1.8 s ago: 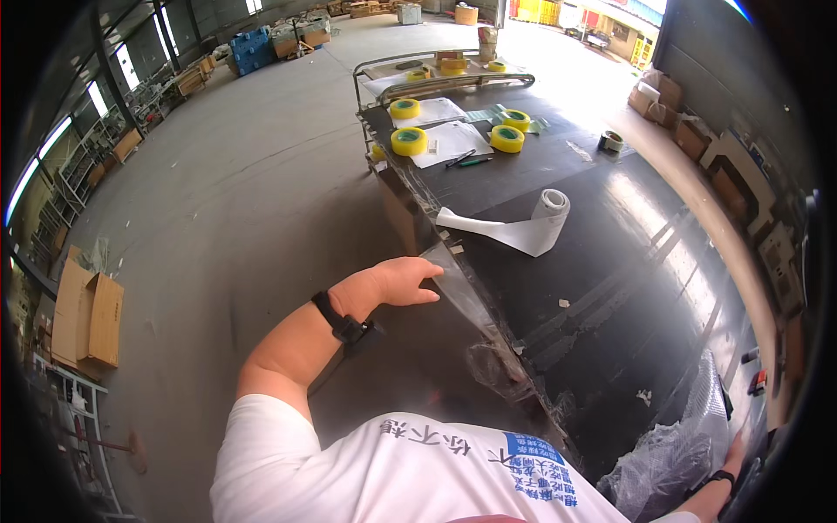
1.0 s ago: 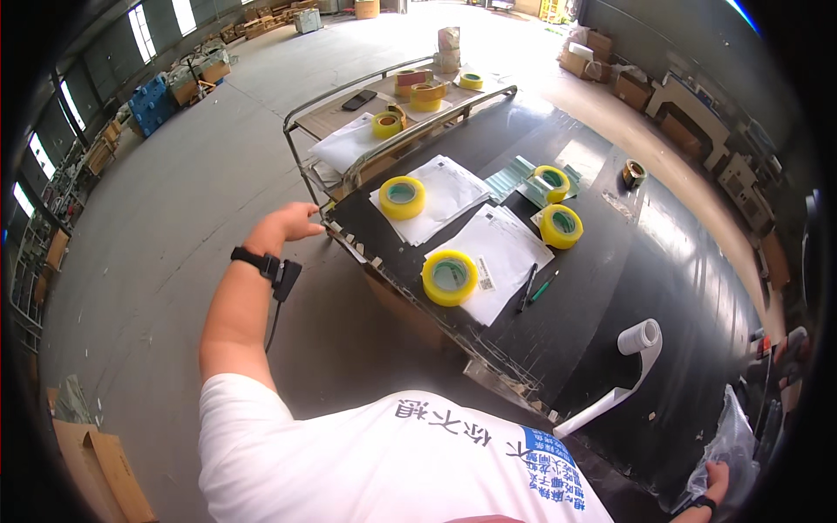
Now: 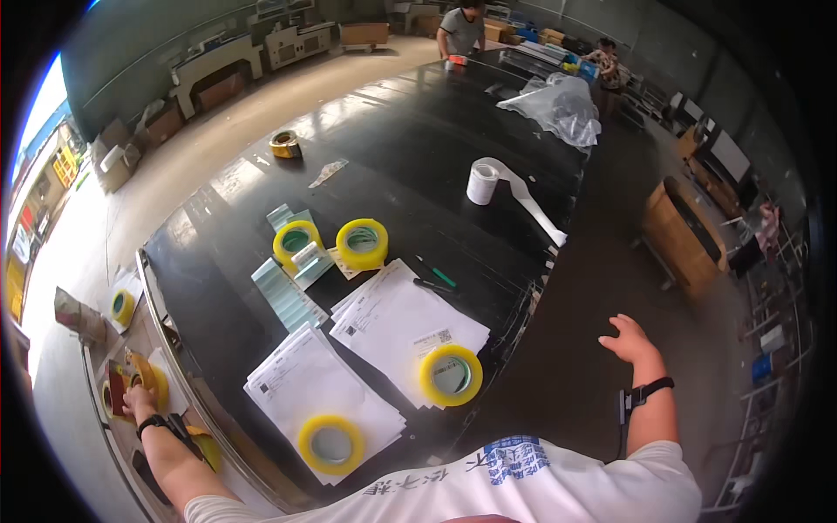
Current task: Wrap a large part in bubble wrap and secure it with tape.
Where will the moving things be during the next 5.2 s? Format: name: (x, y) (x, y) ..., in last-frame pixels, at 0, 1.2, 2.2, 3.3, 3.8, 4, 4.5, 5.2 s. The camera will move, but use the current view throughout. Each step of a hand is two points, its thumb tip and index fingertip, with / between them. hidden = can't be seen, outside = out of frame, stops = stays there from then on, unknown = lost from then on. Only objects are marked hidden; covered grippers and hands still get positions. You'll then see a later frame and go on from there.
yellow tape dispenser with green-yellow tape: (204, 447) (690, 224) (648, 132) (574, 94) (578, 91) (578, 91) (575, 104) (572, 71)
large black part in bubble wrap: (560, 107) (560, 107) (569, 120) (548, 142) (568, 112) (565, 120) (561, 139) (576, 106)
left hand: (153, 394)/(140, 387) (673, 249)/(674, 241) (583, 157)/(580, 154) (588, 204)/(591, 202) (561, 101)/(548, 99) (544, 101)/(535, 106) (526, 109)/(507, 104) (580, 100)/(577, 102)
right hand: (603, 340)/(613, 319) (678, 234)/(670, 228) (644, 142)/(636, 140) (579, 93)/(571, 91) (582, 94)/(571, 91) (581, 93)/(571, 89) (582, 92)/(574, 88) (574, 70)/(567, 71)

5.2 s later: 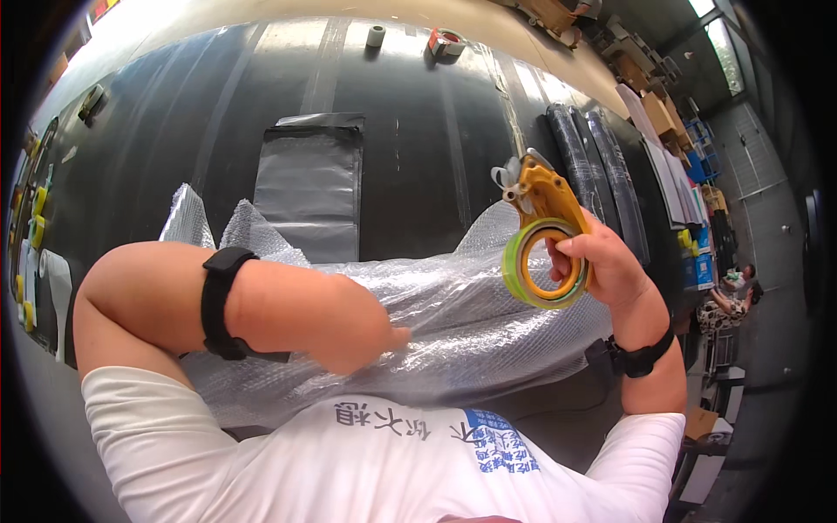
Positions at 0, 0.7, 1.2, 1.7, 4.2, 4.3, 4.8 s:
yellow tape dispenser with green-yellow tape: (543, 238) (467, 278) (466, 288) (463, 288) (480, 388) stops
large black part in bubble wrap: (412, 327) (379, 333) (393, 335) (389, 336) (387, 318) (385, 314) (385, 309)
left hand: (345, 345)/(402, 330) (377, 239)/(392, 228) (422, 239)/(430, 236) (420, 254)/(435, 234) (416, 381)/(424, 360) (413, 377)/(421, 357) (396, 387)/(417, 370)
right hand: (561, 243)/(539, 220) (467, 272)/(465, 240) (476, 284)/(478, 242) (472, 291)/(478, 242) (478, 405)/(502, 352) stops

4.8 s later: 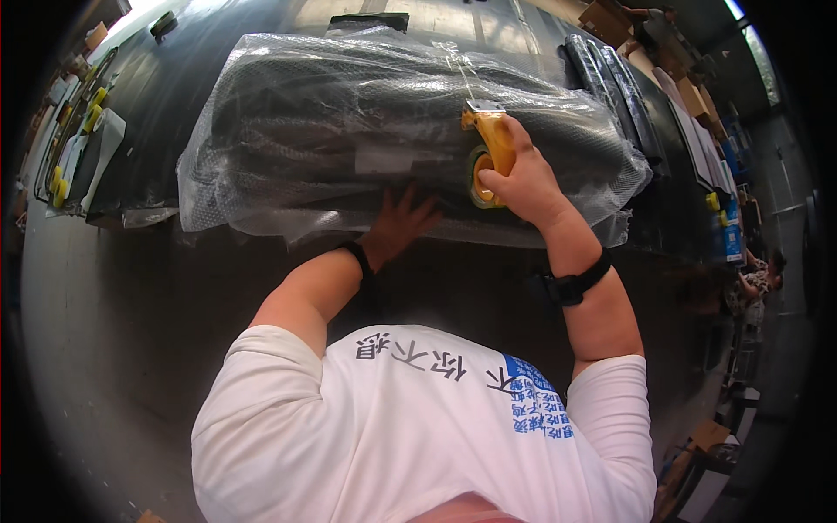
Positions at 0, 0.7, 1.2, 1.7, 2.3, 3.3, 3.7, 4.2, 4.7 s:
yellow tape dispenser with green-yellow tape: (489, 154) (486, 154) (492, 166) (462, 223) (468, 224) (517, 257) (510, 195) (370, 48) (351, 52)
large black part in bubble wrap: (412, 137) (432, 127) (425, 126) (434, 127) (428, 130) (409, 120) (388, 108) (346, 115) (368, 156)
left hand: (413, 229)/(436, 208) (431, 146)/(428, 138) (457, 143)/(464, 92) (458, 137)/(470, 98) (475, 152)/(495, 118) (467, 155)/(494, 130) (280, 29)/(286, 14) (270, 57)/(273, 83) (313, 92)/(339, 76)
right hand: (488, 173)/(508, 116) (487, 170)/(505, 118) (495, 183)/(522, 133) (456, 251)/(477, 209) (461, 213)/(471, 195) (535, 272)/(515, 232) (535, 215)/(506, 182) (378, 37)/(382, 37) (349, 37)/(366, 51)

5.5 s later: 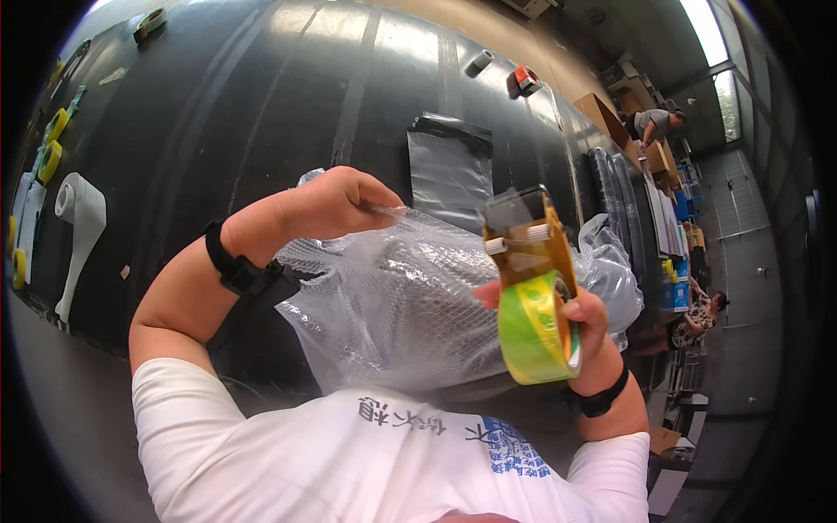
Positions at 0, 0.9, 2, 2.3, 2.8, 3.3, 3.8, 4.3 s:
yellow tape dispenser with green-yellow tape: (534, 290) (504, 228) (515, 310) (504, 307) (497, 307) (501, 306) (496, 294) (497, 293)
large black part in bubble wrap: (451, 301) (457, 306) (462, 340) (476, 337) (475, 318) (469, 314) (483, 311) (488, 339)
left hand: (388, 224)/(397, 216) (471, 173)/(462, 197) (413, 378)/(450, 330) (429, 360)/(466, 352) (423, 394)/(434, 381) (421, 379)/(424, 372) (431, 360)/(437, 347) (399, 379)/(402, 373)
right hand: (574, 303)/(501, 272) (519, 230)/(518, 185) (525, 302)/(507, 277) (502, 295)/(493, 281) (494, 300)/(493, 274) (501, 301)/(497, 275) (502, 281)/(498, 255) (491, 292)/(488, 259)

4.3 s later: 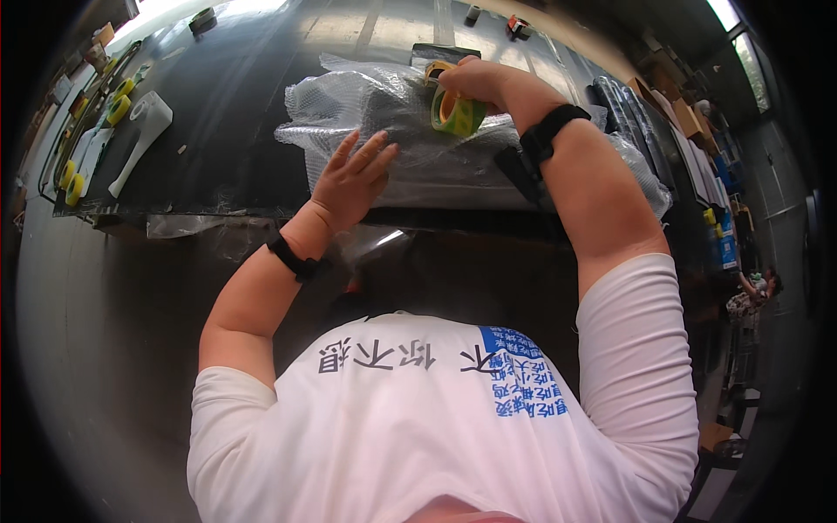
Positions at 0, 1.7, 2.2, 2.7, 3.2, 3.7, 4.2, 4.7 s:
yellow tape dispenser with green-yellow tape: (454, 99) (435, 280) (454, 229) (451, 224) (441, 270) (432, 257) (616, 291) (678, 187)
large black part in bubble wrap: (458, 144) (471, 161) (473, 163) (475, 164) (476, 171) (482, 177) (504, 176) (504, 176)
left hand: (376, 181)/(378, 173) (394, 163)/(392, 160) (397, 167)/(398, 164) (402, 171)/(404, 166) (398, 172)/(396, 167) (382, 176)/(377, 169) (545, 82)/(533, 66) (603, 102)/(582, 82)
right hand: (438, 84)/(442, 78) (430, 312)/(452, 265) (449, 211)/(453, 221) (448, 206)/(451, 215) (431, 247)/(430, 247) (440, 251)/(431, 232) (623, 309)/(615, 288) (689, 198)/(678, 182)

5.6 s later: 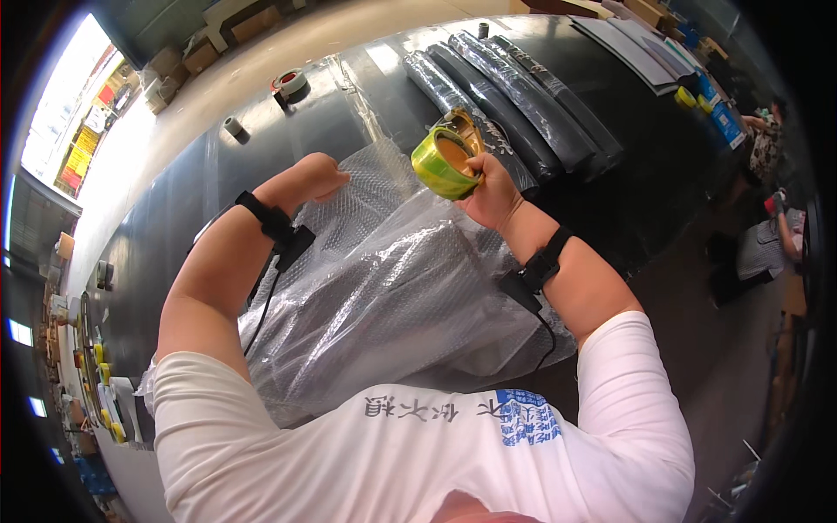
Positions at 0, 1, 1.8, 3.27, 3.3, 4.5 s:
yellow tape dispenser with green-yellow tape: (447, 156) (505, 173) (435, 198) (404, 178) (412, 175) (424, 192)
large black part in bubble wrap: (386, 307) (426, 325) (383, 320) (383, 320) (383, 320) (390, 306)
left hand: (349, 174)/(326, 192) (404, 269)/(392, 254) (381, 151)/(406, 188) (364, 149)/(385, 157) (368, 146)/(391, 158) (384, 204)/(372, 213)
right hand: (471, 154)/(443, 148) (518, 176)/(496, 175) (437, 191)/(435, 160) (429, 197)/(414, 127) (438, 194)/(420, 125) (397, 172)/(418, 156)

